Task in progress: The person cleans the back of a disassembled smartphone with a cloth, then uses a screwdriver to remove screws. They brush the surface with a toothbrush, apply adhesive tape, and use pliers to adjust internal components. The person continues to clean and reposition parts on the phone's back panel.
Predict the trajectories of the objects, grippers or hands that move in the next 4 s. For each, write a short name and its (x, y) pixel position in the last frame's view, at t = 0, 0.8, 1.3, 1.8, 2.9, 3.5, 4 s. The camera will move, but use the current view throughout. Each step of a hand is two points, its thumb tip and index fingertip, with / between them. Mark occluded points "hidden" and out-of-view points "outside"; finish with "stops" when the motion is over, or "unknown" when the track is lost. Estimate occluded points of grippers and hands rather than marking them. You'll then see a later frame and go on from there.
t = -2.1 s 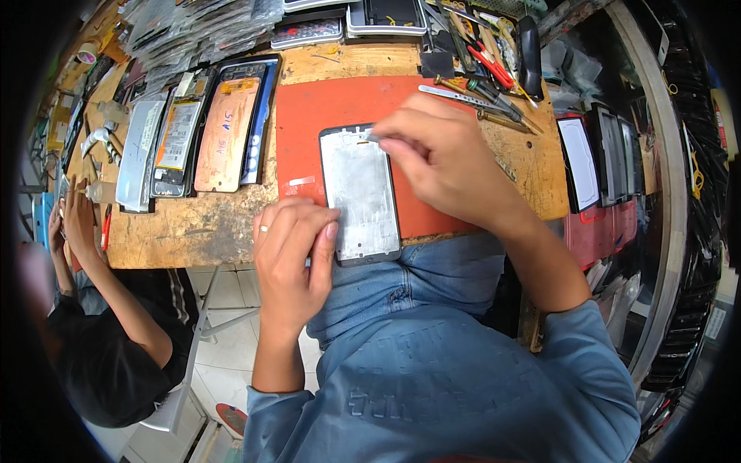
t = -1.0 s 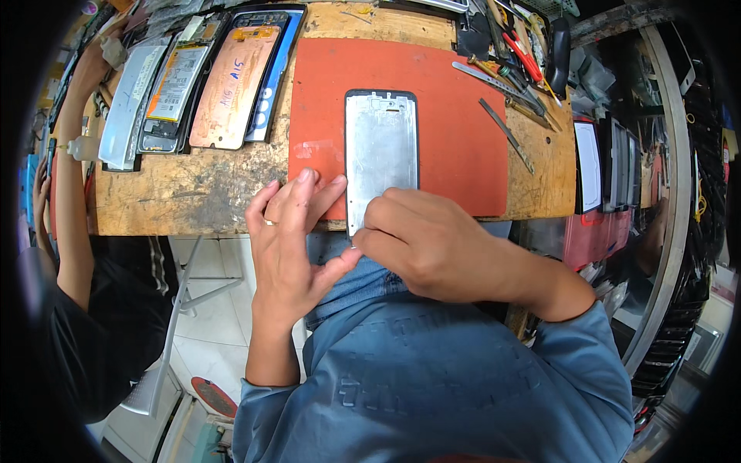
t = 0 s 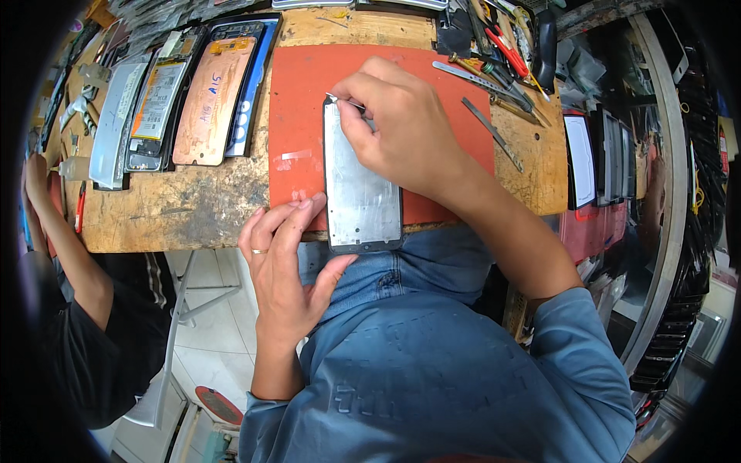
smartphone with exposed silver plate: (361, 185) (367, 169) (363, 166) (379, 141) (383, 143) stops
small gray scraper blade: (332, 97) (331, 251) hidden hidden (293, 200) (302, 173) (290, 194)
left hand: (353, 259)/(307, 199) (346, 251)/(274, 179) (363, 243)/(291, 185) (335, 249)/(235, 168) (341, 243)/(229, 168) (336, 242)/(234, 167) (335, 242)/(235, 167)
right hand: (344, 106)/(341, 97) (357, 259)/(355, 251) (464, 176)/(458, 167) (321, 191)/(307, 180) (321, 212)/(310, 197) (319, 193)/(317, 181) (315, 202)/(300, 190)

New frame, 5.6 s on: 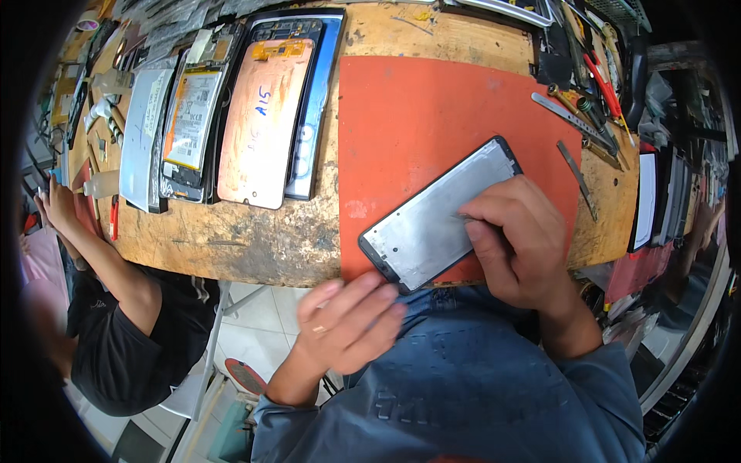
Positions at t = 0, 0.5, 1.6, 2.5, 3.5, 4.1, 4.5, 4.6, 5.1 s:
smartphone with exposed silver plate: (438, 216) (443, 200) (475, 186) (468, 197) (468, 197) (454, 192) (457, 198) (451, 199) (462, 191)
white and orange toothbrush: hidden hidden hidden (459, 199) (525, 240) (547, 200) (489, 160) (431, 152) (551, 264)
left hand: (388, 317)/(386, 318) (284, 272)/(293, 270) unknown
right hand: (472, 221)/(472, 208) (566, 180)/(576, 150) (479, 227)/(495, 139) (511, 236)/(497, 220) (562, 264)/(558, 247) (579, 226)/(575, 211) (528, 179)/(514, 161) (502, 169)/(485, 156) (583, 267)/(578, 255)

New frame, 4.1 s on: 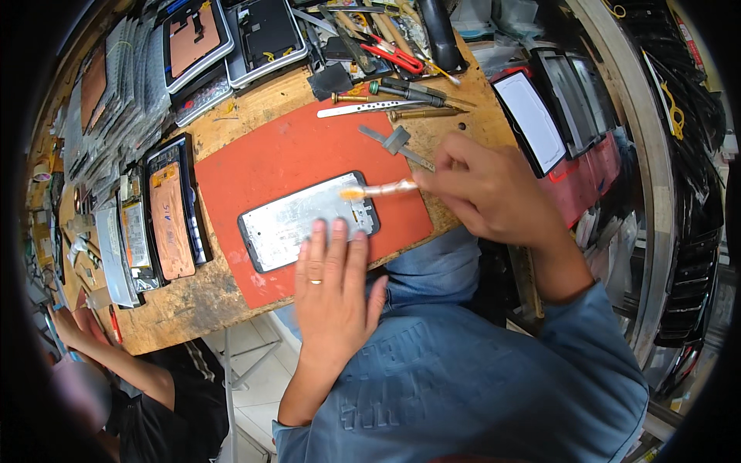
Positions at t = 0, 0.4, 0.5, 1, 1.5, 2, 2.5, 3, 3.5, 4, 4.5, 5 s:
white and orange toothbrush: (391, 188) (323, 184) (275, 201) (431, 238) (300, 188) (308, 250) (413, 215) (368, 187) (367, 194) (471, 164) (476, 169) (421, 190)
left hand: (379, 280)/(363, 234) (377, 280)/(372, 234) (372, 281)/(370, 234) (366, 280)/(363, 240) (373, 285)/(364, 248) (388, 330)/(375, 324) (389, 281)/(366, 237) (405, 311)/(404, 278) (398, 299)/(403, 275) (298, 315)/(299, 309) (310, 310)/(312, 299) (322, 287)/(318, 266)
right hand: (442, 192)/(423, 182) (367, 180)/(347, 172) (339, 184)/(323, 182) (471, 224)/(455, 217) (345, 183)/(336, 177) (357, 224)/(336, 223) (462, 206)/(445, 194) (424, 185)/(408, 173) (412, 205)/(399, 193) (501, 174)/(480, 163) (518, 176)/(493, 165) (465, 192)/(450, 183)

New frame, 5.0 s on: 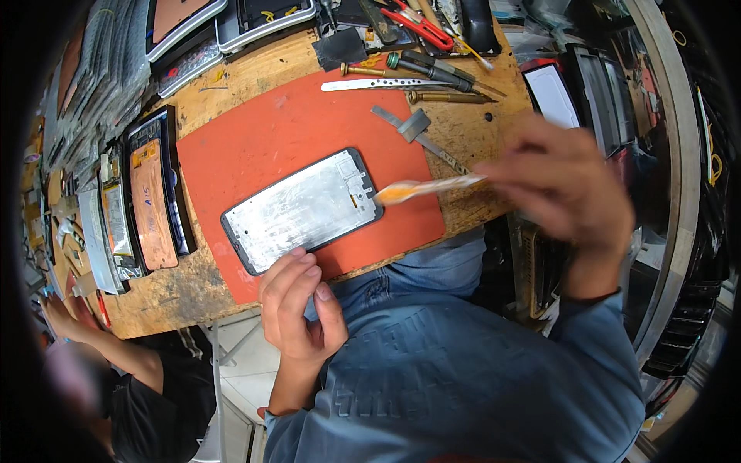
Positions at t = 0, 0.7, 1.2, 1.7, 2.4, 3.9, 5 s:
white and orange toothbrush: (438, 185) (442, 180) (406, 207) (339, 220) (297, 221) (282, 196) (421, 215)
left hand: (317, 284)/(313, 264) (356, 237)/(354, 226) (412, 340)/(369, 340) (350, 318)/(341, 313) (253, 311)/(260, 313) (365, 283)/(326, 230) (338, 297)/(286, 240)
right hand: (486, 194)/(471, 182) (494, 186)/(484, 167) (457, 201)/(439, 190) (399, 227)/(378, 220) (358, 228)/(340, 223) (342, 189)/(324, 178) (475, 224)/(461, 213)

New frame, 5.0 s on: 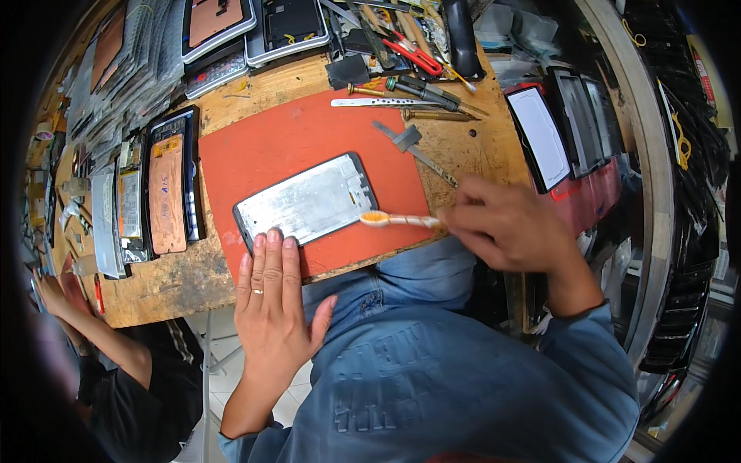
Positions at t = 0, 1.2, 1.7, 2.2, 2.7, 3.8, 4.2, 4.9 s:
smartphone with exposed silver plate: (304, 204) (315, 203) (314, 204) (316, 206) (322, 205) (325, 213) (320, 208) (313, 202)
white and orange toothbrush: (412, 220) (393, 127) stops
left hand: (333, 298)/(288, 239) (355, 287)/(356, 239) (286, 302)/(284, 290) (273, 280)/(248, 246) (285, 273)/(214, 224) (242, 331)/(224, 318) (363, 290)/(297, 227) (393, 287)/(365, 233)
right hand: (461, 229)/(448, 218) (374, 258)/(375, 186) (318, 295)/(279, 237) (337, 304)/(300, 238) (325, 311)/(286, 238) (443, 218)/(444, 175) (373, 234)/(370, 148) (368, 230)/(371, 138)

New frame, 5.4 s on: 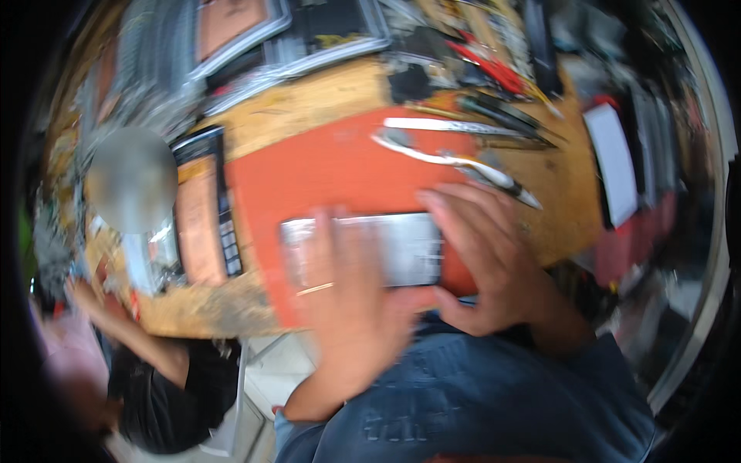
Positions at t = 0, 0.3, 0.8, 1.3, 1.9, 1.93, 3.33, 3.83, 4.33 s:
smartphone with exposed silver plate: (370, 249) (385, 220) (391, 214) (367, 229) (369, 245) (367, 245) (339, 219) (349, 245) (349, 245)
left hand: (410, 295)/(379, 241) (477, 309)/(469, 232) (431, 327)/(395, 277) (431, 332)/(423, 282) (467, 339)/(451, 262) (470, 334)/(455, 262) (196, 123)/(201, 121) (209, 106)/(194, 79) (236, 118)/(231, 94)
right hand: (439, 289)/(431, 200) (456, 266)/(462, 181) (460, 258)/(461, 179) (432, 273)/(428, 195) (437, 284)/(426, 213) (438, 283)/(427, 214) (404, 273)/(409, 254) outside outside

